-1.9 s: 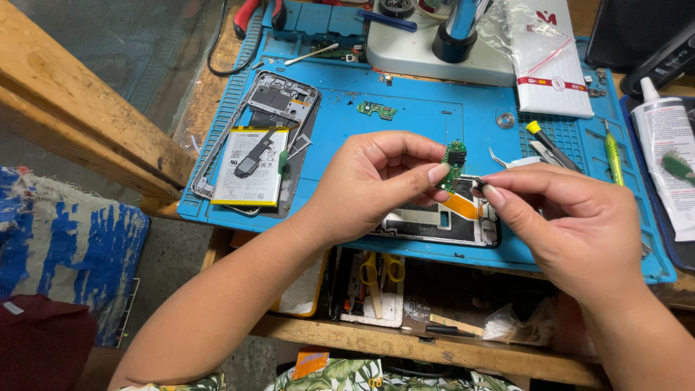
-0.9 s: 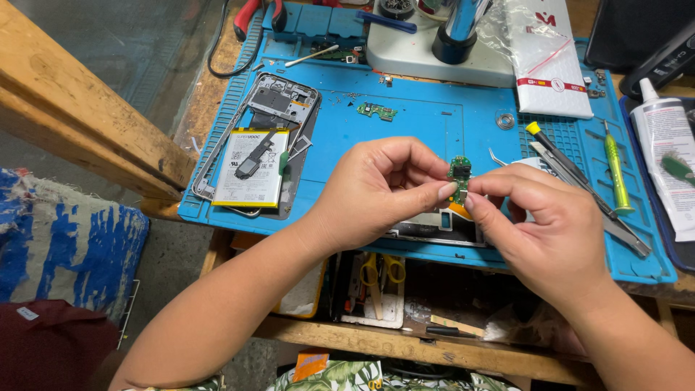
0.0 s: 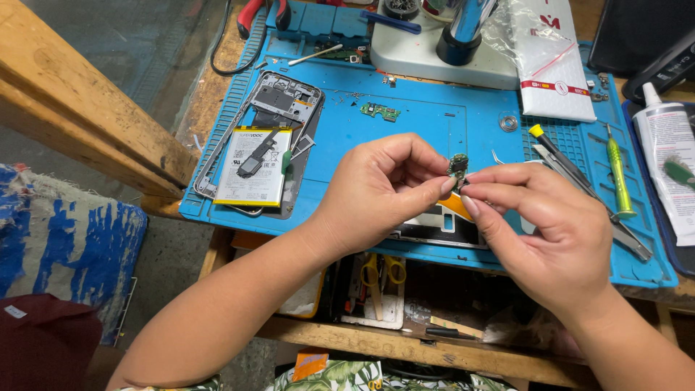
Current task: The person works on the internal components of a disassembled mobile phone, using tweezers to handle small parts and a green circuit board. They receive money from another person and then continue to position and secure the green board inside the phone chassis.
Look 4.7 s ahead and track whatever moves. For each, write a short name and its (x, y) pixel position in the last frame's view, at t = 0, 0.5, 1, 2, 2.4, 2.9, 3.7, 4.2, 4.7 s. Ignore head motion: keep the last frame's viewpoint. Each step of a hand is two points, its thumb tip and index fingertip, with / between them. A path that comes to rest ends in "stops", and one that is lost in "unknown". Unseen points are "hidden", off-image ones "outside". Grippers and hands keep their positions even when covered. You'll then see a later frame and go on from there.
small green circuit board: (458, 174) (466, 176) (461, 181) (472, 197) (469, 186) (465, 181) (468, 179) (472, 192) (469, 188)
left hand: (447, 185)/(443, 177) (448, 192)/(456, 178) (447, 196)/(451, 180) (457, 213)/(470, 190) (455, 203)/(462, 181) (450, 198)/(456, 178) (449, 189)/(458, 175) (455, 203)/(461, 193) (455, 204)/(459, 193)
right hand: (471, 205)/(470, 188) (477, 200)/(479, 186) (473, 207)/(485, 191) (495, 212)/(483, 199) (488, 224)/(478, 201) (488, 210)/(482, 191) (494, 204)/(490, 192) (480, 208)/(501, 186) (481, 207)/(487, 189)

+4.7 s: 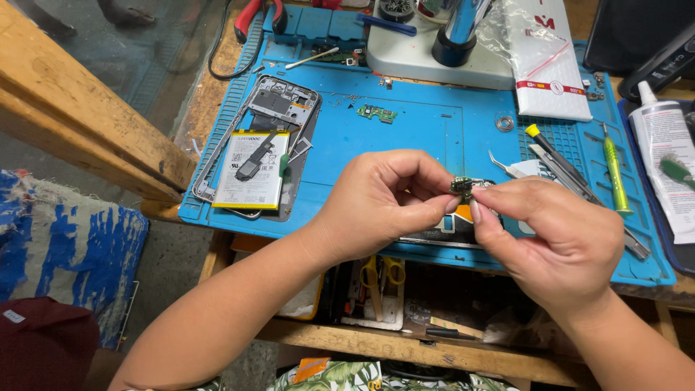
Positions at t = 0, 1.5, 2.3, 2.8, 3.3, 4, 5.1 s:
small green circuit board: (463, 189) (460, 185) (458, 185) (453, 178) (453, 214) (459, 212) (444, 183)
left hand: (449, 204)/(453, 194) (443, 192)/(456, 171) (448, 204)/(459, 177) (444, 199)/(451, 175) (429, 216)/(450, 209) (444, 218)/(457, 199) (441, 203)/(442, 187)
right hand: (474, 207)/(480, 190) (485, 205)/(484, 205) (476, 207)/(476, 201) (492, 208)/(488, 183) (488, 216)/(494, 186) (472, 219)/(480, 197) (472, 236)/(516, 193)

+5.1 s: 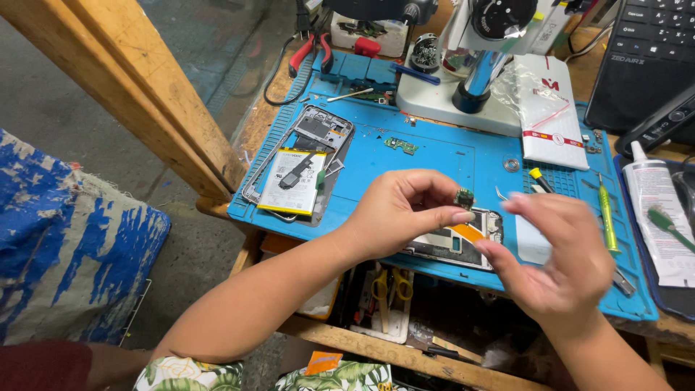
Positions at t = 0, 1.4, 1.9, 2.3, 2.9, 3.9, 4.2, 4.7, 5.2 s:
small green circuit board: (464, 201) hidden (450, 179) (458, 183) (452, 182) (470, 197) (470, 202) (536, 205) (518, 239)
phone chassis with orange flex cable: (445, 239) (445, 239) (445, 239) (445, 239) (445, 239) (445, 239) (445, 239) (445, 239) (459, 236)
bunch of banknotes: hidden (372, 258) (666, 259) (498, 352) (456, 322) (483, 319) stops
left hand: (460, 216)/(461, 205) (444, 170)/(444, 177) (453, 189)/(447, 181) (457, 195)/(453, 185) (455, 193)/(461, 183) (453, 196)/(458, 194) (456, 202)/(457, 201) (464, 209)/(468, 189) (459, 277)/(474, 201)
right hand: (486, 240)/(522, 207) (423, 252)/(411, 212) (693, 259)/outside (534, 365)/(500, 324) (483, 342)/(448, 310) (484, 212)/(489, 186) (464, 245)/(483, 178) (524, 237)/(550, 181) (517, 274)/(523, 220)

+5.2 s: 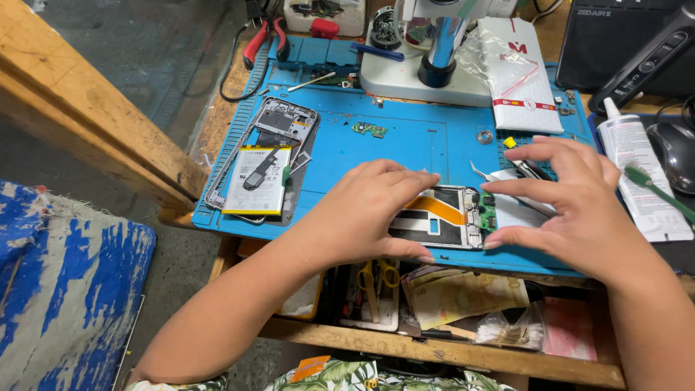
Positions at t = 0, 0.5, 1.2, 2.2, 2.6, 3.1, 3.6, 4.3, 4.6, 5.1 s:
small green circuit board: (488, 213) (473, 215) (459, 218) stops
phone chassis with orange flex cable: (426, 217) (410, 220) (408, 223) (409, 224) (410, 223) (409, 224) (409, 225) (413, 222) stops
curved metal tweezers: (532, 203) (532, 203) (532, 203) (532, 203) (532, 203) (532, 203) (532, 203) (532, 198) (552, 202) (517, 202)
left hand: (429, 260)/(436, 178) (402, 254)/(425, 175) (415, 262)/(439, 202) (418, 258)/(438, 208) (419, 257)/(442, 209) (421, 257)/(443, 214) (421, 256)/(439, 212) stops
right hand: (491, 249)/(492, 193) (481, 252)/(472, 196) (468, 253)/(460, 196) (468, 244)/(464, 203) (466, 243)/(461, 205) (499, 238)/(482, 222) (511, 238)/(488, 222) (519, 205)/(520, 181) (544, 212)/(540, 187) (535, 226)/(508, 197)

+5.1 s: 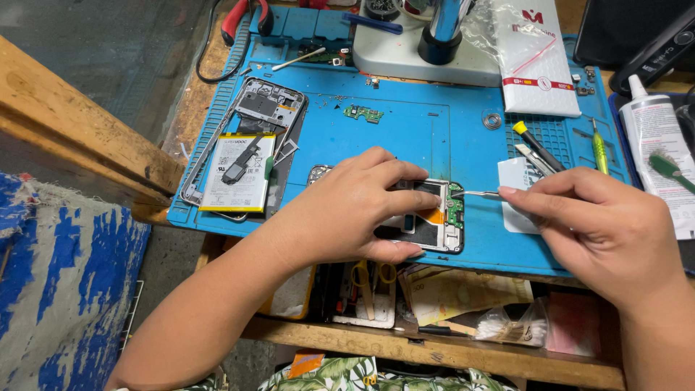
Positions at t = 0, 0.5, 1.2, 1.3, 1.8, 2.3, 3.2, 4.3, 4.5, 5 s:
curved metal tweezers: (521, 197) (518, 197) (531, 199) (528, 204) (519, 206) (523, 196) (529, 206) (519, 213) (523, 209) (523, 207)
right hand: (541, 222)/(511, 190) (539, 223)/(505, 193) (559, 219)/(524, 190) (561, 223)/(524, 196) (545, 229)/(513, 202) (546, 220)/(515, 191) (552, 227)/(519, 200) (537, 233)/(513, 210) (545, 231)/(512, 205) (549, 228)/(516, 205)

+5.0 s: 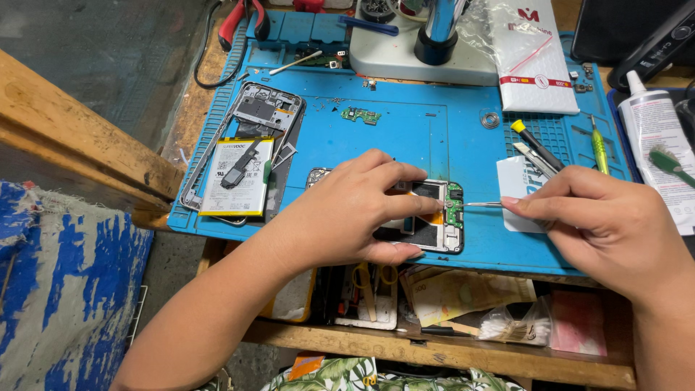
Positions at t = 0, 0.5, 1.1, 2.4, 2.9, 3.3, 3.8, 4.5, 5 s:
curved metal tweezers: (521, 205) (520, 199) (517, 200) (518, 208) (525, 212) (519, 216) (529, 216) stops

